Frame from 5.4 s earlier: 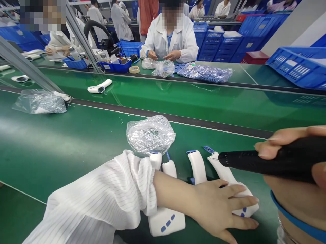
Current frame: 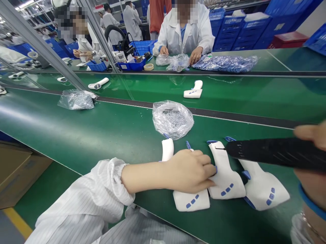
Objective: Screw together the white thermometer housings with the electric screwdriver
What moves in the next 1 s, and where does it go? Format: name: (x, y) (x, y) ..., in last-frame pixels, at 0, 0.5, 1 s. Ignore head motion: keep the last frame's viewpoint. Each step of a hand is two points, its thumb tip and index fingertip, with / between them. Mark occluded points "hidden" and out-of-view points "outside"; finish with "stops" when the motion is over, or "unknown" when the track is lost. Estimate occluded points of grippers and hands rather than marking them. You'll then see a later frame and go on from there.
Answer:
left hand: (216, 185)/(209, 171) (216, 210)/(223, 191) (217, 210)/(223, 190)

